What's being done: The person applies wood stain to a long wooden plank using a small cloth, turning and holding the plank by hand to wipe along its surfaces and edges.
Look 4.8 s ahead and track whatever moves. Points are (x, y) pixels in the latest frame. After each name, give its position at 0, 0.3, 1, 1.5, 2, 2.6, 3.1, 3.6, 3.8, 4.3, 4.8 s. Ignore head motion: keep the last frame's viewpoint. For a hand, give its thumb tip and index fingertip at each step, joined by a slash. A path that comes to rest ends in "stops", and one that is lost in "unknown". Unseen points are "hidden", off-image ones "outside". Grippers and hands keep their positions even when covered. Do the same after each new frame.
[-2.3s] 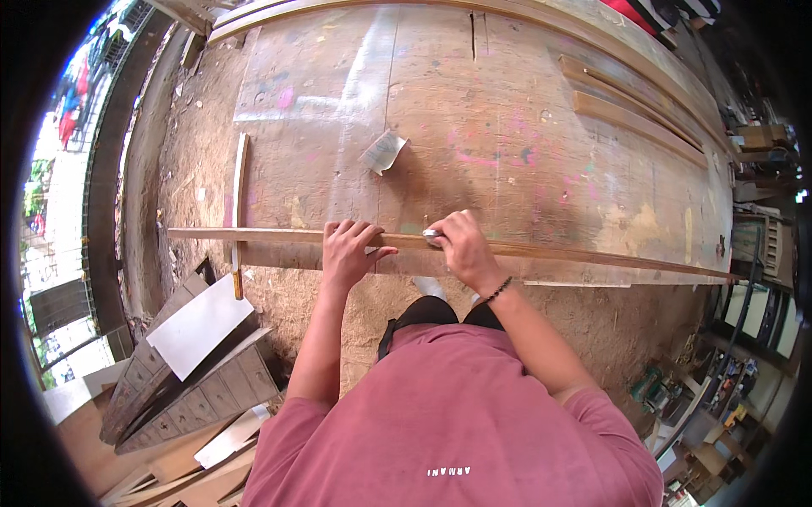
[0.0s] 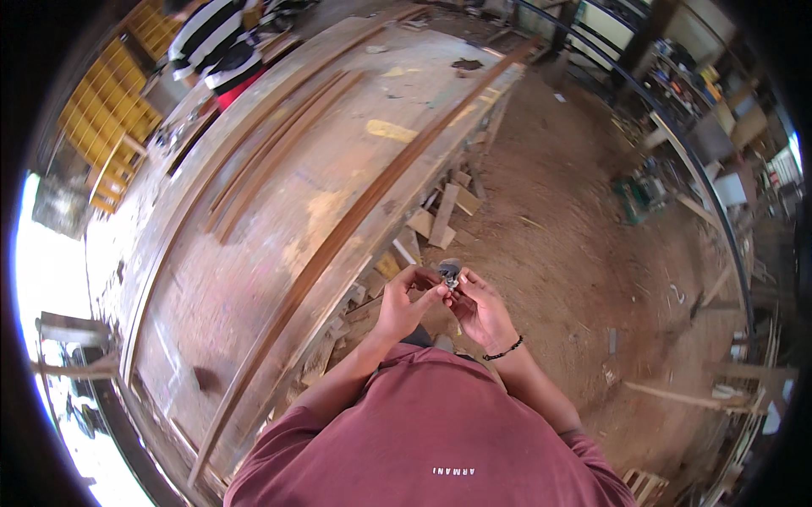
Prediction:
long wooden plank: (345, 229) (345, 229) (345, 229) (426, 150) (423, 157) (420, 153) (420, 152) (419, 154) (419, 154) (418, 154) (413, 158)
small staining cloth: (449, 274) (494, 254) (533, 120) (475, 86) (446, 117) (468, 119) (477, 112) (472, 119) (465, 119) (470, 107) (433, 135)
left hand: (443, 291)/(438, 282) (487, 267)/(483, 260) (465, 180)/(457, 182) (439, 159)/(430, 158) stops
right hand: (464, 277)/(454, 275) (507, 255)/(500, 248) (535, 121)/(536, 119) (479, 87)/(476, 84) (454, 114)/(450, 114) (468, 124)/(472, 120) (475, 117)/(478, 113) (469, 123)/(474, 120) (466, 122)/(471, 119) (469, 112)/(471, 106) (439, 129)/(435, 128)

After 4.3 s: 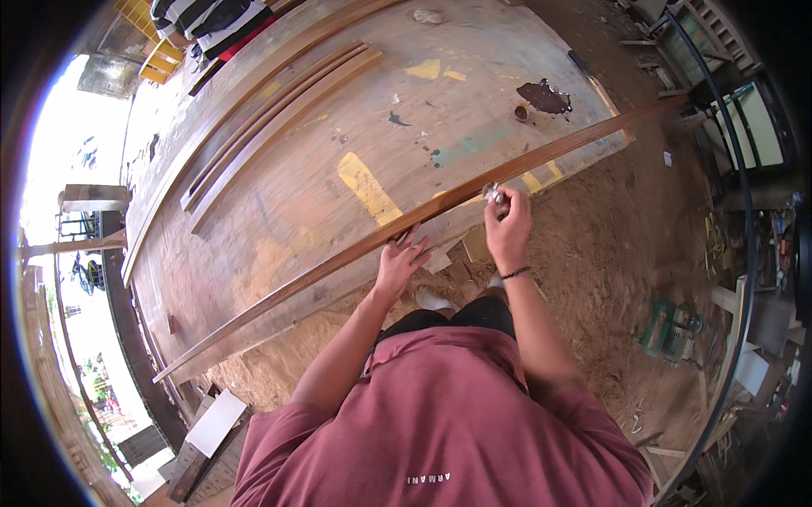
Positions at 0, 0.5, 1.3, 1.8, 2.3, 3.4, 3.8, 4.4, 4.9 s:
long wooden plank: (383, 234) (371, 241) (356, 253) (355, 256) (354, 259) (454, 216) stops
small staining cloth: (492, 194) (402, 230) (435, 196) (403, 212) (395, 215) (547, 109) (554, 103) (548, 101) (559, 92)
left hand: (417, 249)/(407, 224) (417, 246)/(413, 225) (430, 247)/(419, 219) (436, 247)/(428, 226) (434, 244)/(428, 237) (415, 250)/(401, 243) (416, 248)/(402, 244) stops
right hand: (486, 201)/(494, 192) (414, 225)/(411, 218) (437, 202)/(431, 196) (403, 218)/(398, 212) (395, 220)/(393, 215) (548, 109)/(551, 102) (554, 105)/(557, 99) (549, 102)/(551, 97) (560, 95)/(563, 90)

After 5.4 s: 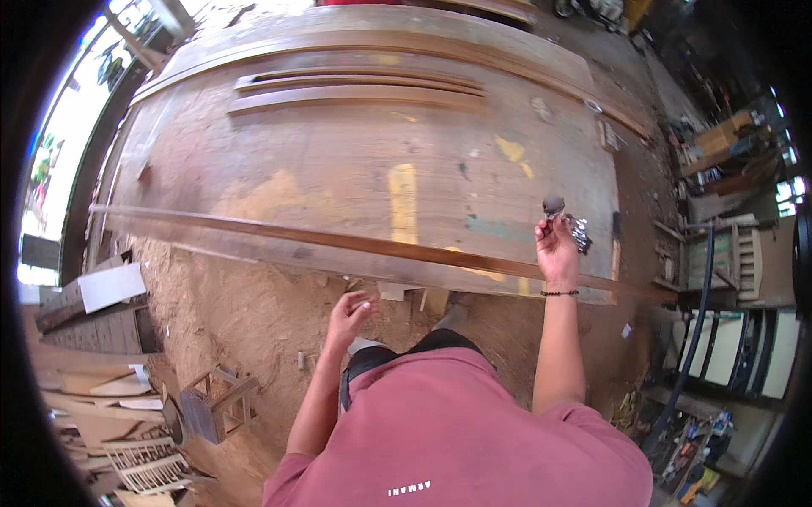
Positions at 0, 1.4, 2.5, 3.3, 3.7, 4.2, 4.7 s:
long wooden plank: (374, 246) (374, 246) (213, 236) (199, 222) (190, 225) (200, 232) (207, 230)
small staining cloth: (553, 208) (196, 204) (186, 213) (172, 212) (157, 213) (140, 216) (157, 213)
left hand: (366, 305)/(364, 293) (205, 292)/(210, 287) (149, 221)/(158, 225) (143, 212)/(157, 218) (136, 213)/(146, 219) (133, 216)/(140, 223) (134, 217)/(140, 223)
right hand: (557, 219)/(556, 215) (200, 202)/(200, 199) (186, 215)/(187, 209) (172, 214)/(174, 207) (157, 219)/(157, 212) (140, 220)/(142, 216) (156, 217)/(160, 212)

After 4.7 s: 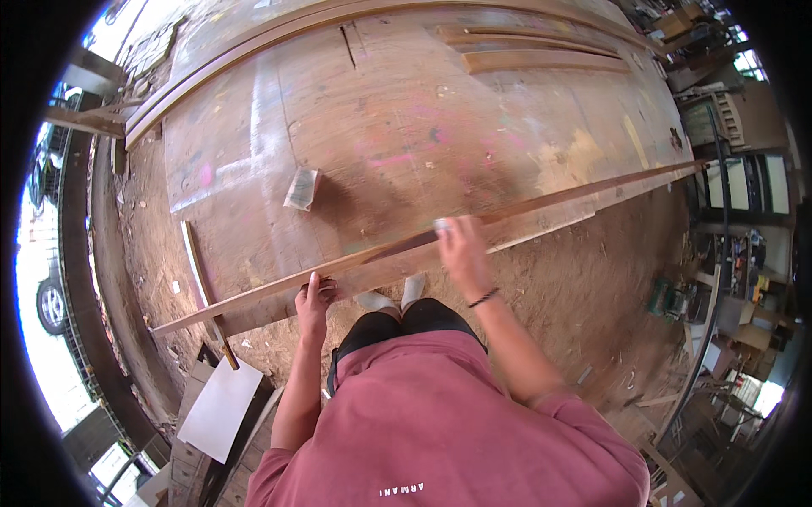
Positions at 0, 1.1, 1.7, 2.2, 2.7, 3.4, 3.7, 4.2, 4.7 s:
long wooden plank: (488, 217) (479, 216) (481, 217) (462, 222) (422, 236) (391, 248) (366, 257) (361, 258) (369, 255)
small staining cloth: (440, 227) (536, 205) (561, 201) (404, 239) (371, 255) (350, 257) (399, 242) (312, 270) (324, 255)
left hand: (313, 275)/(325, 278) (303, 273)/(314, 273) (304, 273)/(316, 275) (311, 270)/(323, 271) (265, 283)/(286, 283) (246, 293)/(266, 293) stops
right hand: (444, 233)/(449, 223) (530, 207)/(533, 202) (552, 200)/(557, 197) (415, 240)/(419, 234) (369, 260)/(373, 252) (356, 263)/(353, 256) (398, 249)/(394, 240) (330, 270)/(323, 264) (336, 253)/(328, 249)

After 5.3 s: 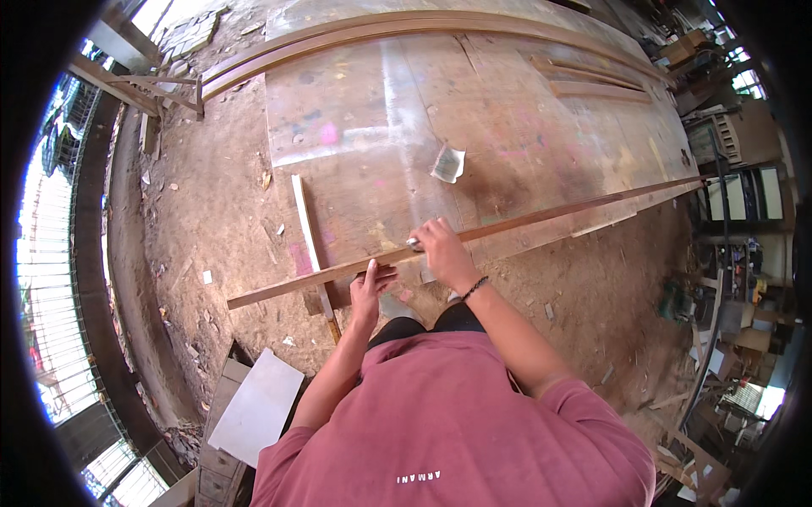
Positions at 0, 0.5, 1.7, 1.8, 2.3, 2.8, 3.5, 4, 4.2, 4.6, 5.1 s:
long wooden plank: (495, 227) (485, 231) (497, 229) (463, 238) (493, 229) (432, 245) (448, 240) (438, 244) (456, 239) (433, 246) (443, 242)
small staining cloth: (415, 243) (502, 221) (446, 241) (474, 234) (438, 231) (419, 222) (362, 254) (357, 259) (389, 248) (344, 259) (347, 261)
left hand: (372, 261)/(388, 267) (374, 261)/(388, 265) (362, 263)/(380, 268) (342, 268)/(361, 272) (326, 273)/(339, 277) (330, 271)/(347, 274) (331, 272)/(348, 274) (332, 271)/(349, 274) (334, 271)/(350, 274) (333, 272)/(352, 272) (320, 275)/(334, 277)
right hand: (427, 243)/(420, 236) (507, 223)/(502, 216) (454, 252)/(451, 243) (478, 238)/(477, 228) (444, 235)/(438, 228) (422, 220)/(419, 216) (374, 248)/(368, 242) (373, 258)/(366, 251) (396, 253)/(390, 242) (360, 258)/(350, 252) (358, 254)/(346, 253)

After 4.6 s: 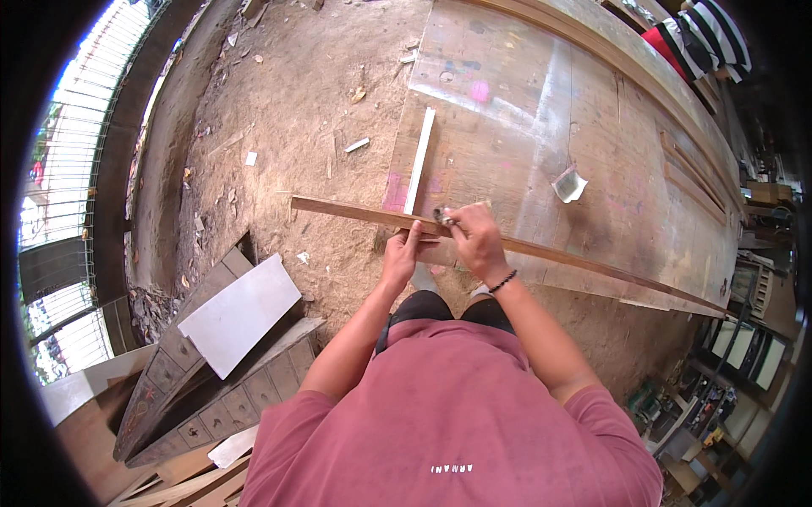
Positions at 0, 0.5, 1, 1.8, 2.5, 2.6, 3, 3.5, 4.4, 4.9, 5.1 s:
long wooden plank: (523, 247) (534, 249) (502, 242) (416, 221) (318, 200) (337, 216) (463, 233) (498, 237) (511, 244) (501, 241) (493, 239)
small staining cloth: (443, 217) (444, 220) (458, 226) (433, 223) (317, 199) (294, 197) (454, 199) (519, 247) (388, 215) (334, 207) (317, 204)
left hand: (417, 222)/(431, 230) (402, 218)/(410, 225) (371, 211)/(382, 216) (349, 208)/(360, 212) (306, 227)/(356, 197) (306, 226)/(357, 197) (326, 229)/(371, 212) (339, 231)/(380, 216) (323, 225)/(346, 215) (322, 209)/(327, 203) (324, 207)/(308, 196)
right hand: (457, 224)/(454, 214) (458, 220)/(449, 212) (461, 218)/(460, 218) (442, 229)/(447, 218) (321, 204)/(321, 194) (303, 197)/(303, 188) (459, 206)/(462, 195) (527, 254)/(529, 246) (404, 219)/(396, 212) (347, 209)/(340, 200) (328, 206)/(322, 198)

